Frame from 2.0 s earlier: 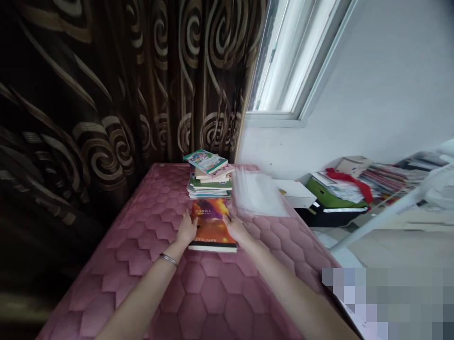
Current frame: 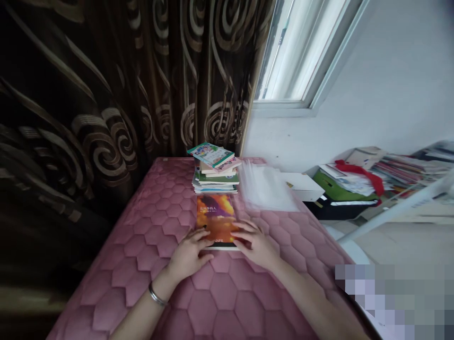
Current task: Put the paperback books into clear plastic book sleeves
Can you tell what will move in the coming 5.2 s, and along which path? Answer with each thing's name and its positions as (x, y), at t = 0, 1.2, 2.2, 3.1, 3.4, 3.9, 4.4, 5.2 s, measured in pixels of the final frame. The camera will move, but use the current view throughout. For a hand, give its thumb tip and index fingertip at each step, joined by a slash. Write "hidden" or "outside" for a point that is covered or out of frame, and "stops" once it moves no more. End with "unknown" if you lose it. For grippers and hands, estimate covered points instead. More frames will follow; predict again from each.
left hand: (211, 254)/(215, 244) (201, 248)/(205, 247) (208, 248)/(210, 245) (200, 248)/(206, 242) (198, 248)/(206, 242) (195, 229)/(194, 225) (214, 254)/(216, 231) (185, 213)/(191, 207)
right hand: (234, 239)/(228, 235) (240, 246)/(236, 246) (213, 248)/(212, 246) (241, 247)/(235, 244) (244, 246)/(235, 244) (242, 227)/(237, 229) (220, 199)/(219, 195) (244, 223)/(245, 228)

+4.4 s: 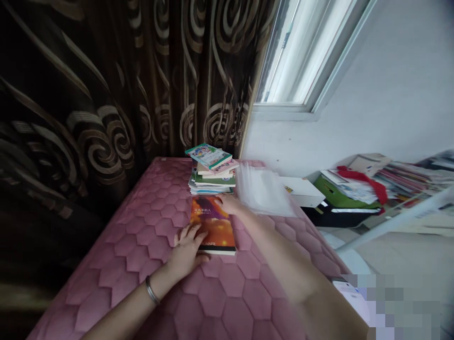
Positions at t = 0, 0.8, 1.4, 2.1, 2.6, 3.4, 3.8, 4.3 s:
left hand: (205, 256)/(208, 234) (179, 214)/(186, 208) (187, 245)/(186, 225) (184, 239)/(186, 226) (185, 241)/(185, 225) (182, 240)/(187, 229) (182, 240)/(187, 232) (207, 241)/(211, 243)
right hand: (215, 200)/(215, 197) (238, 227)/(238, 232) (244, 230)/(248, 244) (242, 233)/(247, 246) (241, 247)/(238, 230) (244, 243)/(238, 238) (245, 247)/(239, 238) (211, 244)/(210, 242)

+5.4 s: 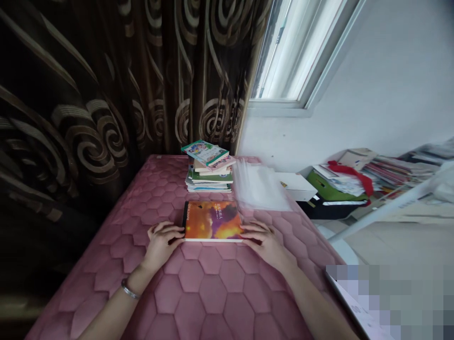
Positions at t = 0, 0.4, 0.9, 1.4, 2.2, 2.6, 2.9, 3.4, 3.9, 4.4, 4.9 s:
left hand: (182, 237)/(184, 236) (181, 238)/(181, 221) (195, 246)/(199, 232) (202, 238)/(205, 236) (184, 238)/(190, 234) (183, 238)/(190, 234) (184, 240)/(190, 235) (213, 236)/(218, 233) (190, 225)/(196, 221) (181, 216)/(193, 213) (177, 221)/(190, 215)
right hand: (243, 238)/(240, 236) (244, 238)/(239, 237) (225, 245)/(223, 238) (208, 238)/(209, 239) (242, 237)/(235, 237) (243, 237)/(234, 237) (248, 238)/(237, 237) (217, 205)/(213, 201) (223, 216)/(229, 220) (224, 224)/(227, 228) (226, 221)/(226, 222)

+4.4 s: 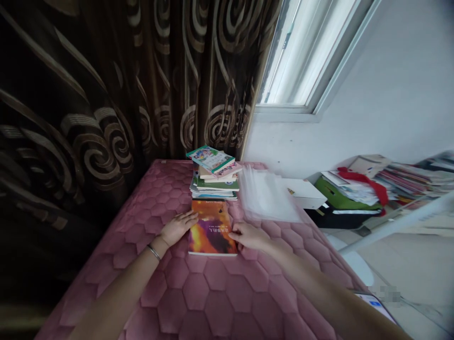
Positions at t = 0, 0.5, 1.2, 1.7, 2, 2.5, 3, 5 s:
left hand: (186, 224)/(198, 221) (182, 230)/(195, 224) (207, 252)/(207, 255) (192, 251)/(190, 253) (191, 251)/(190, 254) (207, 258)/(211, 250) (205, 252)/(206, 256) (185, 221)/(188, 215)
right hand: (230, 235)/(234, 239) (233, 231)/(233, 232) (212, 252)/(214, 255) (231, 252)/(227, 252) (234, 254)/(226, 252) (223, 262)/(220, 254) (216, 251)/(214, 257) (229, 218)/(234, 224)

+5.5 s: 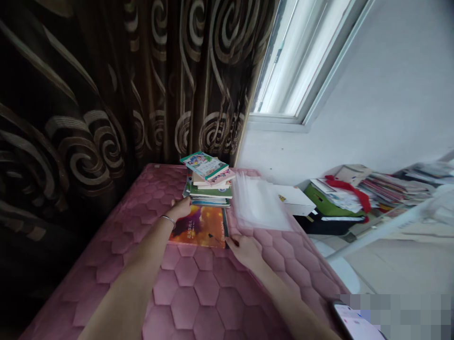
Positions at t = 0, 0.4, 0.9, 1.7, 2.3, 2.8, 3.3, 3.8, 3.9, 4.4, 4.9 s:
left hand: (191, 209)/(192, 205) (185, 210)/(183, 204) (167, 239)/(170, 232) (189, 244)/(195, 244) (182, 243)/(185, 246) (172, 243)/(180, 243) (163, 247)/(178, 241) (195, 243)/(196, 245) (195, 243)/(196, 245) (169, 244)/(184, 242) (171, 243)/(176, 238)
right hand: (228, 237)/(232, 249) (227, 233)/(228, 241) (227, 234)/(228, 245) (203, 244)/(203, 242) (220, 242)/(221, 245) (227, 242)/(226, 244) (231, 245)/(225, 244) (200, 244)/(200, 245) (201, 244)/(201, 244) (226, 242)/(219, 243) (230, 242)/(219, 242)

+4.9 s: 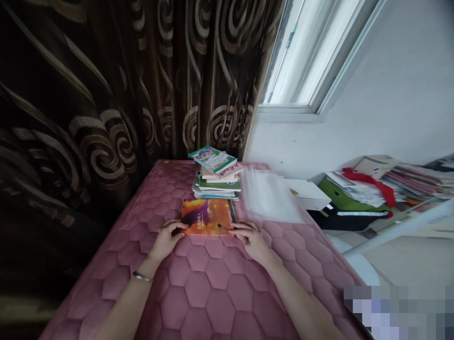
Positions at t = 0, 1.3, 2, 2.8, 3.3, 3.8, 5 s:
orange and purple paperback book: (208, 217) (209, 218) (208, 228) (212, 234) (211, 234) (212, 233) (212, 221)
left hand: (183, 232)/(187, 228) (206, 233)/(208, 234) (200, 236)/(195, 230) (193, 232)/(194, 223) (193, 232)/(195, 223) (204, 226)/(198, 225) unknown
right hand: (239, 233)/(229, 233) (209, 206)/(211, 205) (213, 211)/(220, 210) (227, 228)/(230, 221) (227, 237)/(221, 228) (228, 234)/(223, 229) (229, 216)/(226, 218)

